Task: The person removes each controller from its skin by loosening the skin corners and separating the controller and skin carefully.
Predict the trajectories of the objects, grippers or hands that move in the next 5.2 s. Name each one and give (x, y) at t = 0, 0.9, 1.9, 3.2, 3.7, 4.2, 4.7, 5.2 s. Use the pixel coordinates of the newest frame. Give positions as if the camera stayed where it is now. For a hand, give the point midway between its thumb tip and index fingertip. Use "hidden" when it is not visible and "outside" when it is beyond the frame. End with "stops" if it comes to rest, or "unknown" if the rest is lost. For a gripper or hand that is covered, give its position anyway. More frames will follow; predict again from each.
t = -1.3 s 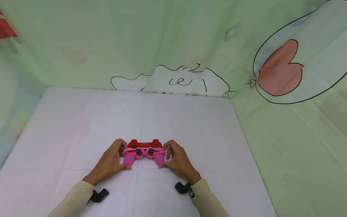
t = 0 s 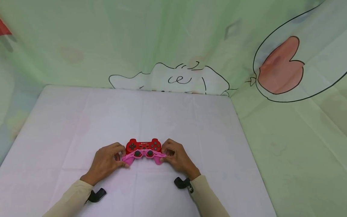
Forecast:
left hand: (135, 162) (147, 147) (149, 149) (148, 151) (148, 148) (148, 156) (145, 157) (144, 156)
right hand: (169, 156) (156, 150) (156, 150) (155, 151) (154, 152) (155, 153) (156, 155) (159, 155)

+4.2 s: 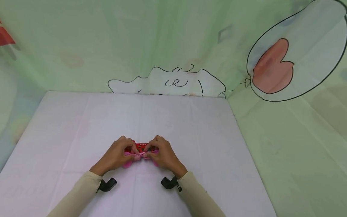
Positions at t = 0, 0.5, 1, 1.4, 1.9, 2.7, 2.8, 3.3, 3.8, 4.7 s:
left hand: (146, 156) (144, 157) (142, 157) (135, 157) (134, 158) (134, 160) (135, 159) (134, 161) (135, 163) (134, 158)
right hand: (153, 154) (154, 156) (156, 155) (164, 152) (166, 156) (165, 158) (166, 158) (166, 158) (169, 160) (169, 155)

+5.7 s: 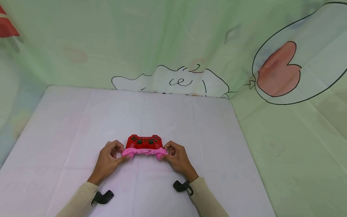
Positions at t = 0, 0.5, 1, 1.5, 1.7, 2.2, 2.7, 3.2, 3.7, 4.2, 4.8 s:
red game controller: (144, 142) (143, 140) (143, 139) (144, 133) stops
pink silicone controller skin: (145, 152) (144, 151) (144, 151) (144, 155) (144, 157) (145, 166) (143, 167) (142, 164) (139, 164) (138, 165) (136, 164)
left hand: (136, 154) (136, 153) (136, 152) (139, 154) (139, 155) (139, 162) (139, 159) (134, 158) (133, 164) (132, 165) (127, 173)
right hand: (170, 154) (170, 151) (169, 151) (166, 153) (166, 154) (166, 161) (165, 164) (164, 159) (146, 156) (141, 157) (140, 152)

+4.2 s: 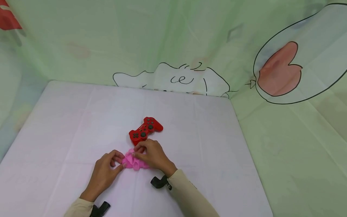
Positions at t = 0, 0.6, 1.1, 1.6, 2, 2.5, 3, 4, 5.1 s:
left hand: (133, 161) (127, 169) (124, 172) (126, 162) (146, 151) (158, 151) (157, 150) (154, 146) (131, 161)
right hand: (142, 153) (140, 149) (141, 148) (158, 148) (164, 157) (164, 162) (162, 163) (168, 165) (162, 162)

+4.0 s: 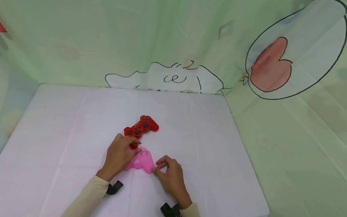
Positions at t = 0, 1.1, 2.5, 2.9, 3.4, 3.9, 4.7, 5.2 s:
pink silicone controller skin: (137, 161) (133, 161) (117, 139) (108, 131) (95, 120) (85, 113) (85, 116) (85, 117)
left hand: (149, 147) (125, 163) (110, 145) (99, 135) (87, 123) (77, 114) stops
right hand: (163, 165) (157, 162) (144, 141) (135, 132) (121, 121) (110, 115) (109, 118) (109, 118)

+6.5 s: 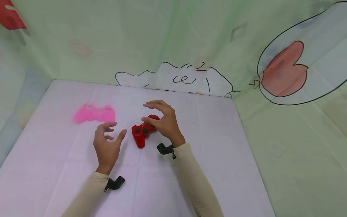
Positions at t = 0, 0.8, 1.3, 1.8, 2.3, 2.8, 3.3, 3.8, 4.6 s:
red game controller: (147, 128) (148, 127) (149, 127) (150, 128) (153, 129) (160, 118) (167, 111) (170, 112) (171, 114)
left hand: (128, 126) (145, 132) (147, 132) (148, 133) (150, 133) (157, 121) (165, 111) (169, 111) (170, 114)
right hand: (151, 111) (161, 121) (162, 124) (165, 125) (168, 128) (176, 118) (182, 112) (185, 113) (185, 115)

